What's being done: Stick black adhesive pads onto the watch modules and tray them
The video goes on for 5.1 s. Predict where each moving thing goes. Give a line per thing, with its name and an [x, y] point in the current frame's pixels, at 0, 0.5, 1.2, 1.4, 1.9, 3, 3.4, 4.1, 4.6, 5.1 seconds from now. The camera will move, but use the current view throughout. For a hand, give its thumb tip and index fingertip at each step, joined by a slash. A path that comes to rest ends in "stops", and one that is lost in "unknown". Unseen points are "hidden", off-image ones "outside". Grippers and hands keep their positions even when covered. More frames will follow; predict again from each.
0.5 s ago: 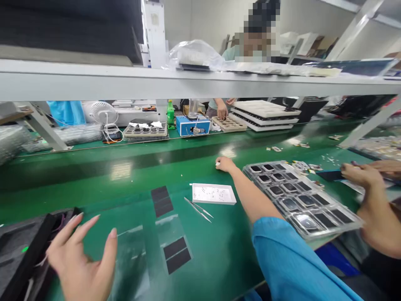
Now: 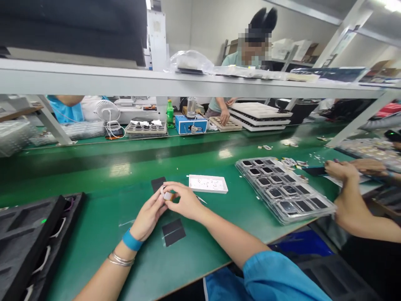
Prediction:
white watch module with yellow battery: [167, 194] [158, 199] [160, 201] [161, 201] [157, 200] [157, 202] [152, 200] [167, 209] [152, 206] [155, 210]
left hand: [163, 195]/[167, 186] [162, 202]/[161, 191] [166, 209]/[160, 196] [167, 210]/[160, 197] [163, 206]/[157, 192] [166, 208]/[160, 196] [156, 205]/[154, 194] [170, 212]/[171, 201] [160, 202]/[160, 197] [164, 205]/[164, 200]
right hand: [168, 201]/[162, 193] [171, 204]/[167, 195] [164, 208]/[163, 208] [166, 208]/[163, 210] [200, 180]/[197, 182] [167, 205]/[167, 203] [171, 206]/[169, 203] [169, 201]/[165, 200] [169, 209]/[163, 204] [174, 209]/[173, 211]

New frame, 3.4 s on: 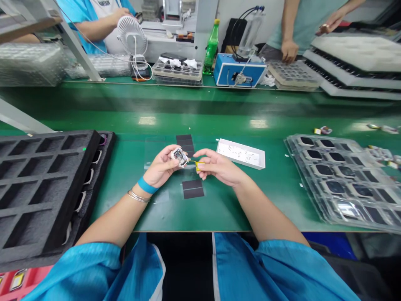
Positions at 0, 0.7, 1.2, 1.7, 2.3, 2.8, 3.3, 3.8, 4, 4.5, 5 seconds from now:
white watch module with yellow battery: [180, 156] [194, 171] [179, 160] [183, 164] [183, 164] [184, 166] [186, 169] [184, 169] [186, 171] [188, 171] [184, 162]
left hand: [181, 161]/[179, 149] [193, 171]/[196, 161] [184, 158]/[184, 153] [187, 162]/[188, 157] [187, 161]/[188, 157] [190, 163]/[189, 157] [194, 168]/[194, 163] [192, 167]/[193, 161] [192, 169]/[194, 163] [195, 171]/[195, 165] [188, 162]/[190, 156]
right hand: [197, 167]/[194, 162] [195, 161]/[190, 158] [191, 167]/[186, 161] [196, 168]/[194, 170] [193, 168]/[194, 171] [196, 164]/[198, 165] [191, 171]/[194, 168] [190, 171]/[191, 169] [189, 167]/[191, 157] [191, 162]/[190, 163] [188, 167]/[185, 163]

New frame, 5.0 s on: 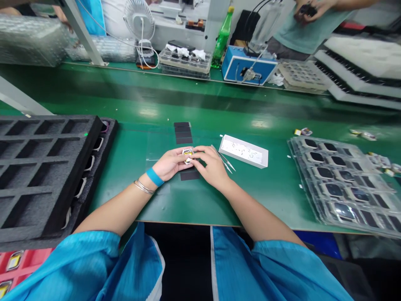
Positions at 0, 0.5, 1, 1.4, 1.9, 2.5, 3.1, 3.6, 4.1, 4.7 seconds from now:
white watch module with yellow battery: [188, 156] [190, 158] [191, 157] [96, 108] hidden hidden [79, 127] stops
pink watch module with yellow battery: [305, 132] [305, 132] [305, 132] [305, 132] [305, 132] [290, 129] [256, 105] [194, 151] [198, 154] [199, 153]
left hand: [191, 156]/[193, 149] [196, 158]/[196, 152] [197, 159]/[198, 153] [106, 111]/[91, 94] unknown
right hand: [191, 161]/[188, 157] [189, 163]/[187, 149] [189, 164]/[187, 147] [195, 156]/[194, 146] [220, 130]/[217, 120] [290, 129]/[290, 129] [242, 115]/[246, 104] [199, 157]/[199, 148] [199, 159]/[196, 159] [200, 159]/[197, 162]

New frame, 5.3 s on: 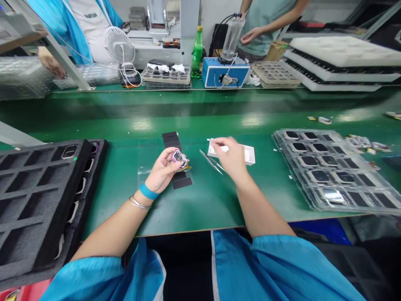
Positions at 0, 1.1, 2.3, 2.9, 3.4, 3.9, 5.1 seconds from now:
pink watch module with yellow battery: [179, 158] [174, 158] [183, 171] [171, 165] [172, 166] [172, 162] [180, 170]
small black adhesive pad: hidden hidden hidden hidden hidden [183, 165] [190, 158]
left hand: [183, 163]/[178, 151] [176, 161]/[174, 149] [190, 168]/[189, 165] [175, 161]/[176, 158] [178, 161]/[177, 159] [178, 161]/[177, 159] [186, 166]/[187, 162]
right hand: [213, 145]/[211, 146] [184, 173]/[184, 166] [189, 161]/[185, 153] [184, 172]/[183, 173] [184, 171]/[185, 173] [186, 172]/[185, 175] [192, 157]/[194, 157]

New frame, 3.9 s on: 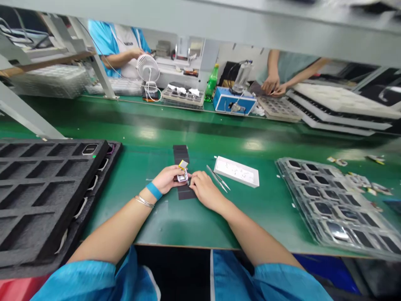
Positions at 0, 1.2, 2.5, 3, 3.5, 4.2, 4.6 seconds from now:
pink watch module with yellow battery: [182, 176] [189, 185] [187, 185] [187, 185] [188, 188] [189, 186] [189, 180]
small black adhesive pad: [190, 181] [199, 176] [189, 183] hidden hidden hidden hidden
left hand: [187, 177]/[185, 175] [195, 183]/[195, 179] [194, 181]/[191, 179] [195, 181]/[191, 180] [197, 184]/[192, 182] [192, 182]/[195, 179] [194, 180]/[194, 173]
right hand: [191, 189]/[190, 191] [201, 175]/[202, 175] [189, 184]/[190, 184] [189, 184]/[190, 184] [193, 181]/[195, 175] [192, 182]/[190, 183] [193, 184]/[191, 184]

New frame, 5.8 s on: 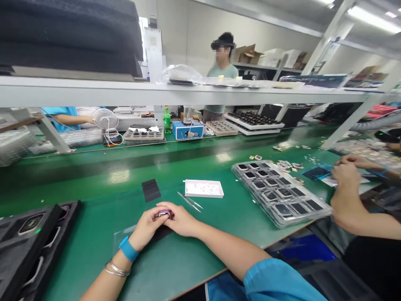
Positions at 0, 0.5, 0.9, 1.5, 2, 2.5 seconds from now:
pink watch module with yellow battery: [165, 214] [164, 213] [163, 213] [126, 194] [42, 209] hidden
left hand: [170, 216]/[172, 211] [170, 214]/[171, 211] [170, 214]/[171, 211] [134, 196]/[120, 186] [58, 206]/[38, 204] [32, 240]/[8, 243]
right hand: [164, 221]/[156, 205] [161, 220]/[155, 207] [161, 220]/[156, 208] [172, 196]/[172, 194] [172, 195]/[171, 194] [170, 199]/[168, 201]

